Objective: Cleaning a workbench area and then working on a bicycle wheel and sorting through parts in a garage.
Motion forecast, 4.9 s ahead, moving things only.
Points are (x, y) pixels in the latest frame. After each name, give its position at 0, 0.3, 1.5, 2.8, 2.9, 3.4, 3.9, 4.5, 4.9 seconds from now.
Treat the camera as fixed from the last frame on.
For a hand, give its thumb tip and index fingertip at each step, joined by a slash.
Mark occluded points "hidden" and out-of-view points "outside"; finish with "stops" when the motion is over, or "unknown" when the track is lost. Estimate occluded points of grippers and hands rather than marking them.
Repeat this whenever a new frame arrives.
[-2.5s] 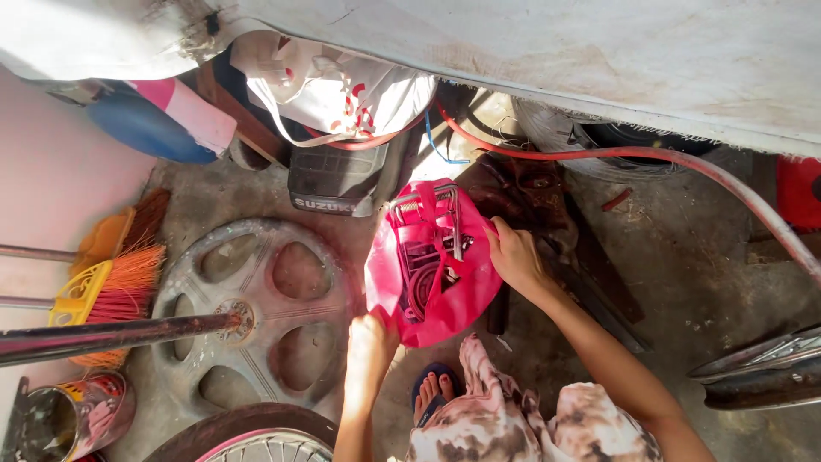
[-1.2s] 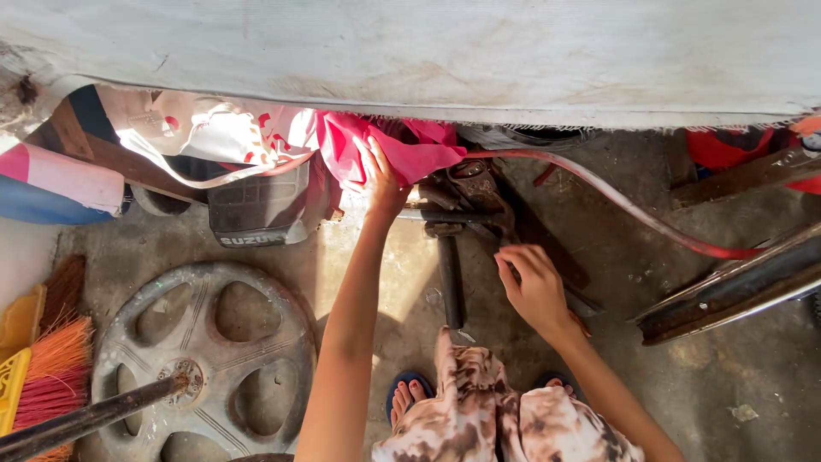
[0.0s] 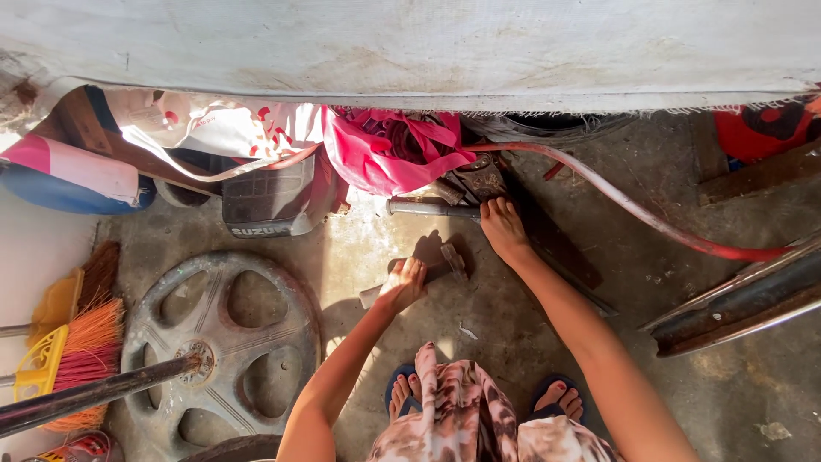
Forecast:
short heavy hammer: (423, 276) (428, 293) (427, 282) hidden hidden hidden hidden hidden hidden
steel chisel: (436, 209) (438, 223) (426, 266) hidden hidden hidden hidden hidden hidden
left hand: (426, 285)/(421, 262) (434, 304)/(432, 278) (417, 305)/(407, 285) (220, 68)/(191, 70) (206, 68)/(187, 64) (190, 25)/(165, 15) (417, 185)/(406, 174) (463, 173)/(465, 161) (469, 162)/(472, 144)
right hand: (489, 223)/(486, 205) (490, 238)/(490, 225) (471, 235)/(470, 224) (412, 195)/(406, 182) (409, 194)/(403, 181) (452, 224)/(448, 214) (547, 266)/(567, 250) (552, 263)/(563, 256) (556, 274)/(568, 272)

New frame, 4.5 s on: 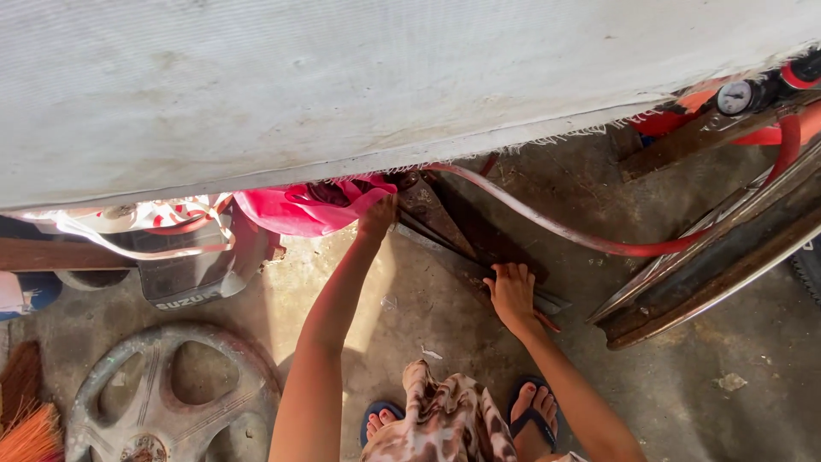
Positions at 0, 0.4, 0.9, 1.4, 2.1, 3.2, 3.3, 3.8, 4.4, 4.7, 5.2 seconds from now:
pair of machetes: (468, 257) (473, 271) (447, 288) (312, 328) (86, 269) (18, 203) (59, 183) stops
rusty hand saw: (443, 228) (443, 228) (443, 228) (443, 228) (443, 228) (443, 228) (443, 228) (433, 251) (436, 247) (455, 254) (479, 274)
left hand: (391, 203)/(391, 190) (391, 193)/(389, 177) (361, 272)/(364, 241) (227, 400)/(214, 392) (137, 383)/(143, 384) (49, 190)/outside (39, 192)/outside (164, 265)/(94, 283) (297, 258)/(259, 251) (379, 258)/(369, 241) (443, 244)/(458, 221)
right hand: (487, 278)/(496, 268) (491, 290)/(503, 285) (496, 315)/(502, 305) (352, 301)/(350, 288) (256, 308)/(233, 284) (404, 304)/(411, 288) (421, 272)/(435, 258) (432, 247)/(443, 238) (440, 241)/(451, 233) (457, 242)/(467, 233) (504, 301)/(507, 296)

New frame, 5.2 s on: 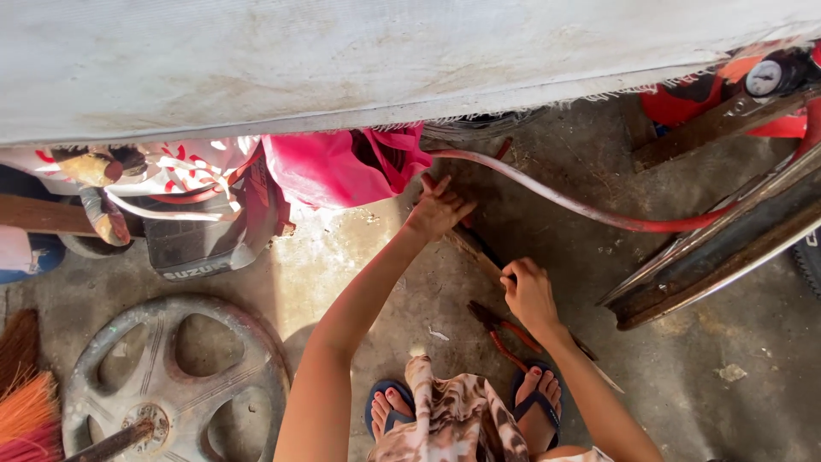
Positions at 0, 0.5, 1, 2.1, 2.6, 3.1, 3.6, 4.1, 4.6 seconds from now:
rusty hand saw: (481, 254) (390, 315) (277, 304) (126, 144) (152, 127) (177, 110) (201, 95) stops
orange-handled pliers: (503, 332) (503, 332) (503, 332) (503, 332) (503, 332) (503, 332) (500, 289) (552, 269) (527, 219)
small red stick: (503, 149) (503, 149) (503, 149) (503, 149) (503, 149) (503, 149) (503, 149) (487, 170) (471, 192)
left hand: (448, 224)/(464, 203) (325, 321)/(331, 310) (242, 415)/(242, 395) (153, 184)/(153, 174) (115, 61)/(106, 61) (103, 69)/(55, 72) (443, 167)/(435, 155) (475, 159)/(477, 146) (465, 199)/(472, 187)
right hand: (505, 278)/(508, 274) (417, 312)/(406, 288) (345, 306)/(328, 265) (374, 275)/(368, 247) (422, 268)/(424, 249) (500, 276)/(507, 267) (493, 292)/(502, 279) (542, 265)/(549, 256) (517, 210)/(521, 198)

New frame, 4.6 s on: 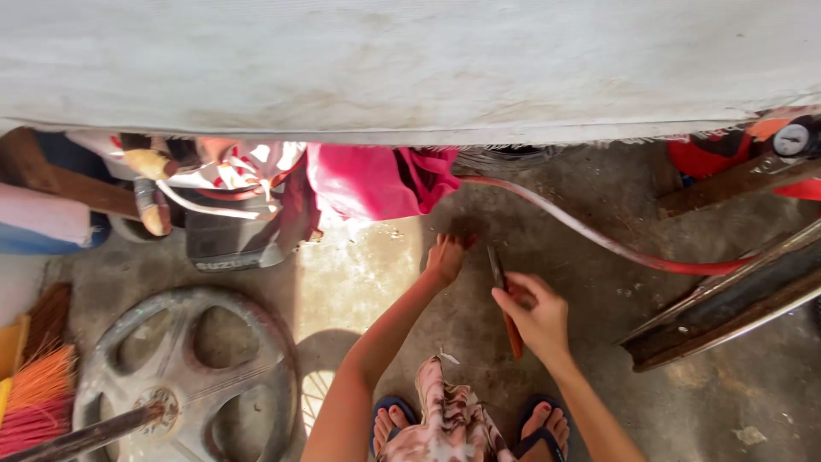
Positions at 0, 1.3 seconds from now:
left hand: (458, 251)/(466, 239) (460, 275)/(446, 227)
right hand: (496, 290)/(503, 275) (461, 263)/(453, 257)

